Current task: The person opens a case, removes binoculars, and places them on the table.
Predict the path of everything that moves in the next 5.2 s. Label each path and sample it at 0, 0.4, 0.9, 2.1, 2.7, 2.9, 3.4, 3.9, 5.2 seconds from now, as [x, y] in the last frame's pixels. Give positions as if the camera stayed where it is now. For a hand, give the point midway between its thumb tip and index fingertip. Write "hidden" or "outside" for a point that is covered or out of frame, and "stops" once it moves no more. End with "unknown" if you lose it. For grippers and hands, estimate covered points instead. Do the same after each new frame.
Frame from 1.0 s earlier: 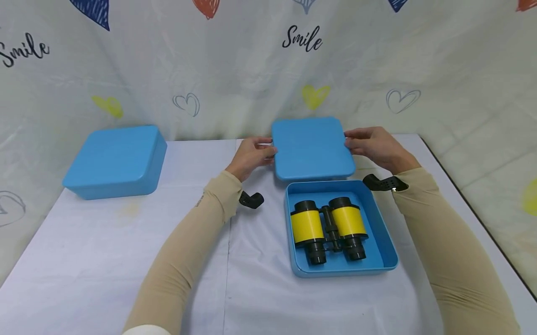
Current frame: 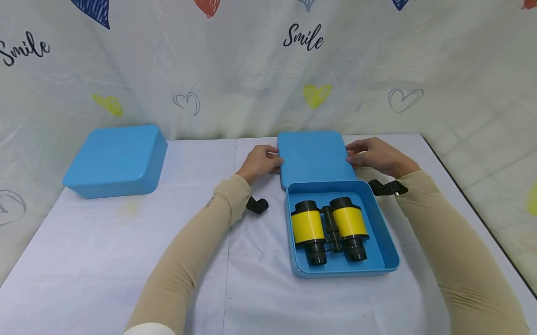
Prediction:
left hand: [287, 156] [287, 162] [286, 171] [294, 192] [298, 211] [297, 212] [294, 214] stops
right hand: [354, 153] [353, 158] [354, 162] [367, 173] [369, 203] [366, 215] [355, 234] [340, 242] [336, 246]

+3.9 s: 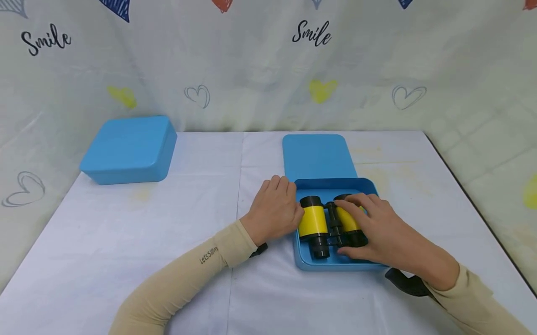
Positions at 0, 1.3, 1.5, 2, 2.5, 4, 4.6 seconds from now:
yellow and black binoculars: [333, 224] [335, 228] [334, 228] [336, 231] [336, 231] [340, 231] [344, 229]
right hand: [343, 228] [339, 233] [338, 234] [340, 236] [343, 237] [349, 239] [352, 236]

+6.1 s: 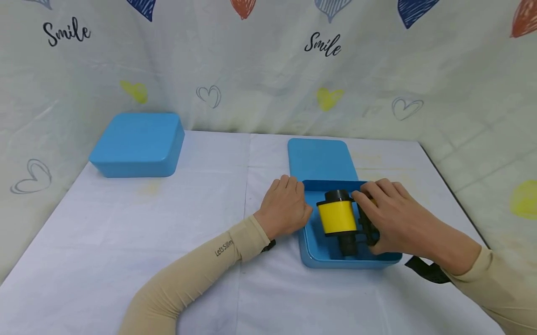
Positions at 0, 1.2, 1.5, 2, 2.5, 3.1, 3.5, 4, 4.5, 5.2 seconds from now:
yellow and black binoculars: [359, 221] [393, 210] [399, 207] [409, 202] [416, 198] [420, 195] [422, 194] [422, 197] [417, 202] [413, 204]
right hand: [370, 224] [402, 214] [408, 210] [418, 207] [425, 203] [428, 201] [433, 200] [430, 203] [424, 208] [419, 209]

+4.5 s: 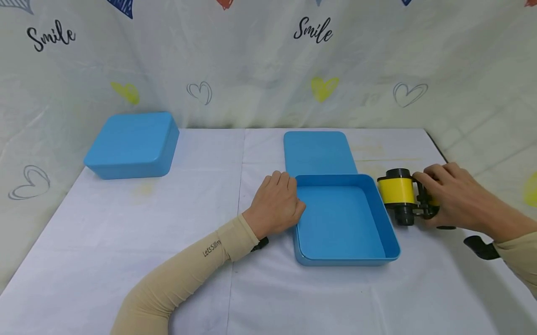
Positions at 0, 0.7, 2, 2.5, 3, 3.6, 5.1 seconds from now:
left hand: [297, 199] [297, 198] [297, 198] [297, 198] [299, 197] [285, 184] [225, 157]
right hand: [427, 202] [421, 204] [420, 204] [426, 194] [408, 175] [364, 154] [298, 147]

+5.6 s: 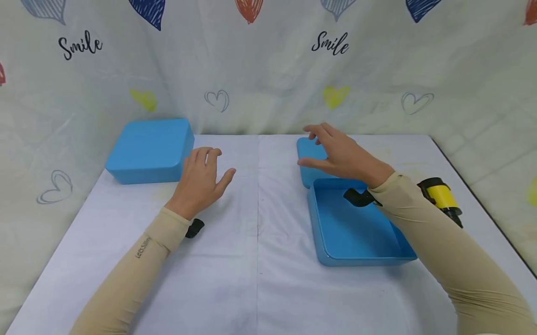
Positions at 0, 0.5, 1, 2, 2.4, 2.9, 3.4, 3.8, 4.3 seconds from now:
left hand: [232, 162] [222, 164] [207, 157] [169, 148] [153, 147] [145, 152] [138, 152] [134, 152] [132, 153]
right hand: [309, 146] [302, 145] [294, 143] [264, 139] [246, 138] [233, 136] [221, 141] [208, 144] [195, 150]

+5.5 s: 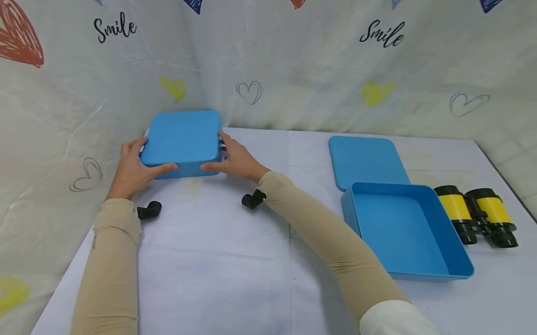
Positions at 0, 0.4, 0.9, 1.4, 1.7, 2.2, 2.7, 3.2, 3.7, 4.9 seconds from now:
closed blue plastic case: [182, 143] [182, 143] [184, 144] [185, 146] [188, 148] [193, 151] [196, 154] [201, 158] [204, 162] [216, 175]
left hand: [164, 150] [164, 149] [165, 150] [165, 151] [168, 153] [172, 157] [175, 160] [178, 166] [181, 170] [190, 183]
right hand: [217, 148] [217, 146] [218, 147] [220, 148] [223, 150] [227, 155] unknown

